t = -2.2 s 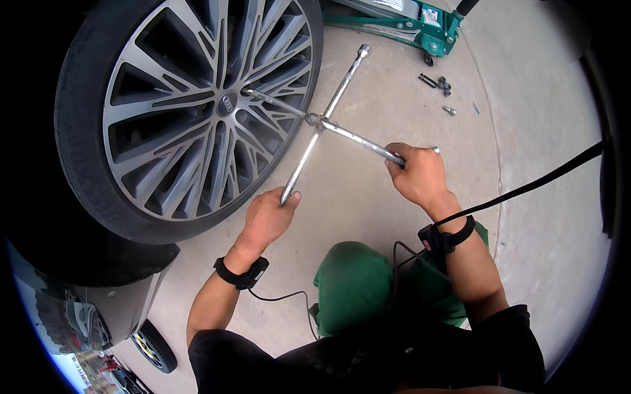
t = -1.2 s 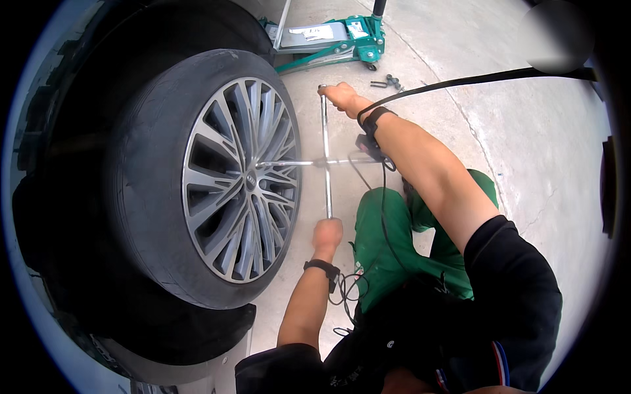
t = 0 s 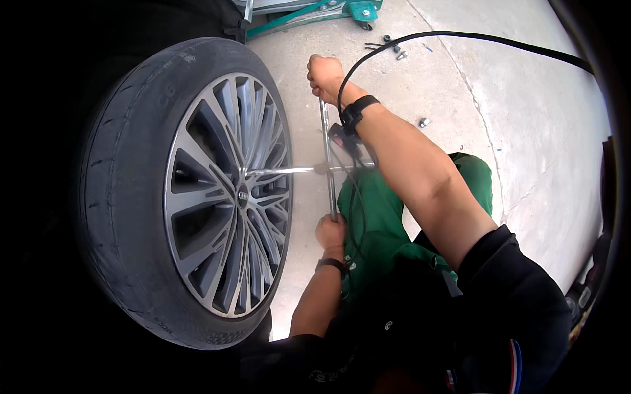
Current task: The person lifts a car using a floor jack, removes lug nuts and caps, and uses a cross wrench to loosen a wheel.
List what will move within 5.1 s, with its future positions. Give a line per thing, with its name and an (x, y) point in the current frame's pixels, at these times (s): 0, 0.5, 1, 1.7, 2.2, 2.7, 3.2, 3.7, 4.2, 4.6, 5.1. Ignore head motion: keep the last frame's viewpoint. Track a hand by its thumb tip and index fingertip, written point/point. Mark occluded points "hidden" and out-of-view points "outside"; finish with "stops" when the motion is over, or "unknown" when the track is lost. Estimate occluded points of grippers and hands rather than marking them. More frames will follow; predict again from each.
chrome cross wrench: (328, 168) (332, 165) (332, 161) (329, 164) (355, 174) (339, 176) (323, 179) (325, 167) (326, 165) (329, 162) (331, 171)
left hand: (337, 213)/(335, 221) (339, 213)/(336, 221) (339, 190)/(337, 197) (340, 155)/(338, 150) (363, 184)/(361, 185) (348, 223)/(346, 232) (335, 212)/(334, 222) (337, 199)/(336, 214) (340, 194)/(341, 205) stops
right hand: (314, 66)/(314, 67) (315, 63)/(312, 69) (310, 45)/(307, 62) (295, 140)/(302, 146) (347, 180)/(365, 181) (330, 175)/(351, 183) (316, 179)/(336, 183) (316, 174)/(336, 177) (317, 171)/(336, 172) (318, 169)/(341, 172) (271, 38)/(290, 52)

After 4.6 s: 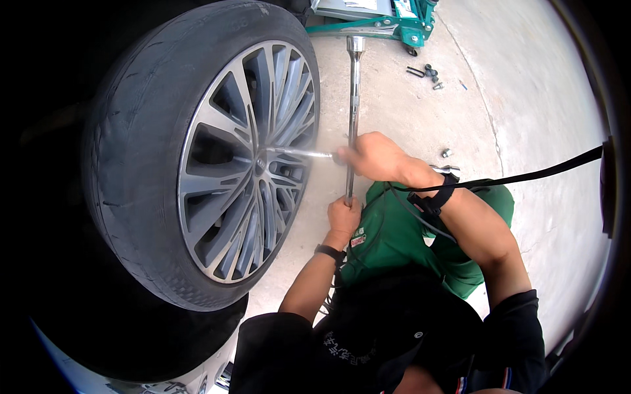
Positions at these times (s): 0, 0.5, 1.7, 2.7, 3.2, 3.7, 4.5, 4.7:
chrome cross wrench: (351, 157) (353, 159) (352, 164) (353, 166) (370, 189) (358, 192) (351, 186) (346, 186)
left hand: (353, 195)/(351, 209) (354, 197)/(351, 206) (352, 184)/(352, 184) (352, 133)/(350, 128) (355, 266)/(357, 235) (343, 265)/(347, 261) (343, 250)/(337, 255) (339, 251)/(336, 260)
right hand: (342, 152)/(363, 163) (334, 17)/(348, 32) (352, 35)/(340, 54) (333, 199)/(343, 192) (358, 184)/(381, 203) (349, 197)/(377, 206) (340, 190)/(366, 196) (337, 186)/(363, 195)

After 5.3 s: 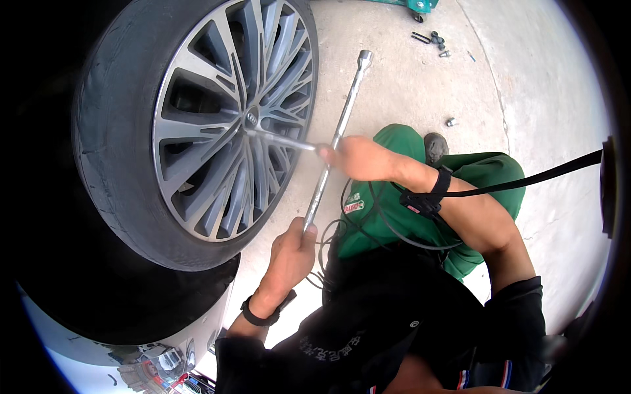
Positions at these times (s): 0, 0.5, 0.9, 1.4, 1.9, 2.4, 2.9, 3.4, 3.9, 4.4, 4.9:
chrome cross wrench: (331, 154) (327, 158) (324, 166) (328, 175) (329, 172) (334, 165) (330, 154) (335, 154) (356, 170) (349, 167) (330, 154)
left hand: (309, 230)/(307, 237) (305, 228)/(302, 247) (304, 239)/(298, 251) (307, 237)/(303, 248) (312, 231)/(308, 241) (317, 214)/(315, 223) (332, 134)/(341, 134) (309, 226)/(334, 208) (339, 243)/(345, 236) (334, 240)/(339, 234) (325, 215)/(323, 220)
right hand: (319, 150)/(346, 166) (338, 92)/(346, 113) (351, 57)/(353, 59) (361, 71)/(359, 73) (369, 57)/(367, 60) (367, 37)/(369, 45) (294, 193)/(311, 205) (340, 144)/(363, 148) (355, 173)/(385, 177) (349, 172)/(379, 177) (330, 163)/(356, 166)

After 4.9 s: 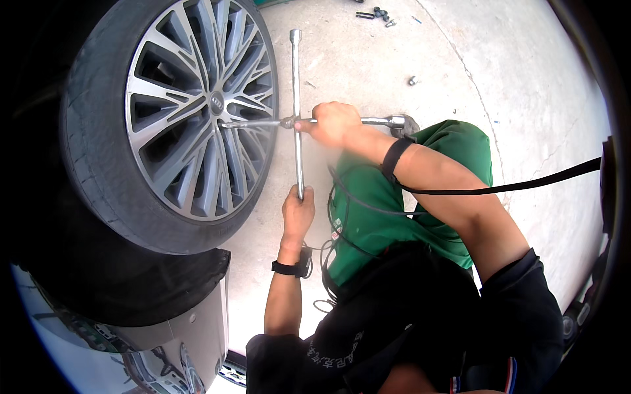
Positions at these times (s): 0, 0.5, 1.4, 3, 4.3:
chrome cross wrench: (297, 122) (299, 122) (307, 130) (296, 130) (309, 102)
left hand: (307, 187)/(307, 195) (309, 185)/(309, 197) (317, 198)/(317, 207) (235, 180)/(266, 180) (287, 207)/(278, 208)
right hand: (296, 125)/(324, 127) (298, 122)/(321, 124) (296, 46)/(295, 48) (252, 228)/(262, 224) (334, 60)/(341, 67)

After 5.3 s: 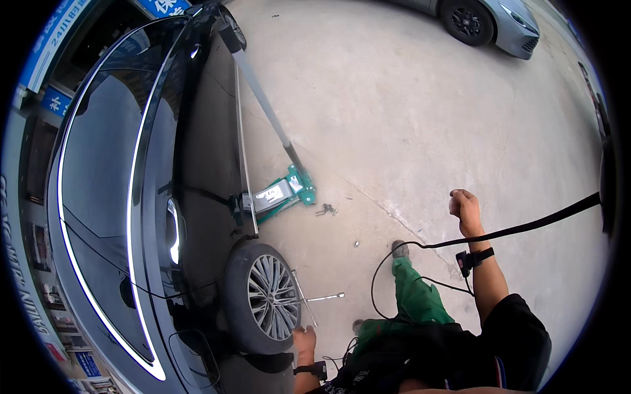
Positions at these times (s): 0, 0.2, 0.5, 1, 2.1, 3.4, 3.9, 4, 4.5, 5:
long grey floor jack handle: (264, 103) (264, 103) (264, 103) (242, 82) (254, 45) (339, 44) (334, 44) (319, 41) (368, 52) (347, 46)
left hand: (309, 326)/(302, 328) (302, 277)/(293, 279) (279, 160)/(264, 162) (255, 86)/(240, 95) (260, 44)/(244, 61) (328, 33)/(323, 35) (326, 36)/(320, 40) (296, 29)/(292, 36) (394, 42)/(387, 44) (344, 40)/(340, 41)
right hand: (454, 192)/(450, 196) (448, 131)/(444, 137) (340, 50)/(339, 49) (228, 55)/(219, 44) (253, 38)/(254, 47) (333, 40)/(337, 46) (330, 45)/(334, 53) (299, 37)/(305, 48) (398, 49)/(397, 54) (350, 47)/(352, 55)

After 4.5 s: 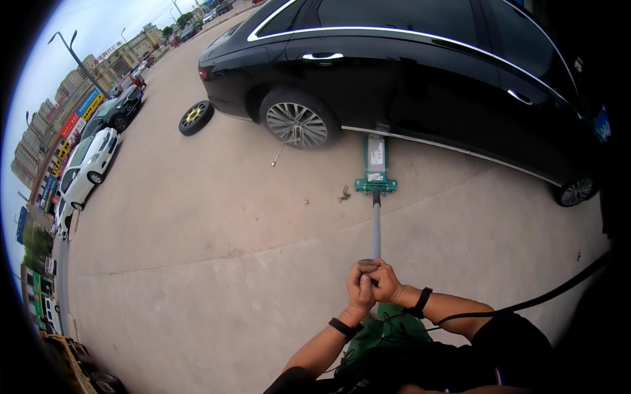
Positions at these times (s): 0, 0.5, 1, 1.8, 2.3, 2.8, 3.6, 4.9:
long grey floor jack handle: (376, 232) (384, 201) (385, 162) (380, 164) (382, 245) (384, 183) (376, 178) (375, 236)
left hand: (367, 271)/(376, 268) (385, 196)/(392, 196) (373, 141)/(383, 144) (369, 145)/(378, 147) (367, 297)/(372, 296) (375, 163)/(384, 166) (378, 146)/(387, 150) (385, 313)/(372, 311)
right hand: (365, 277)/(364, 276) (381, 204)/(378, 209) (373, 149)/(369, 157) (368, 156)/(367, 160) (363, 301)/(362, 300) (375, 172)/(371, 177) (380, 159)/(378, 163) (374, 281)/(373, 286)

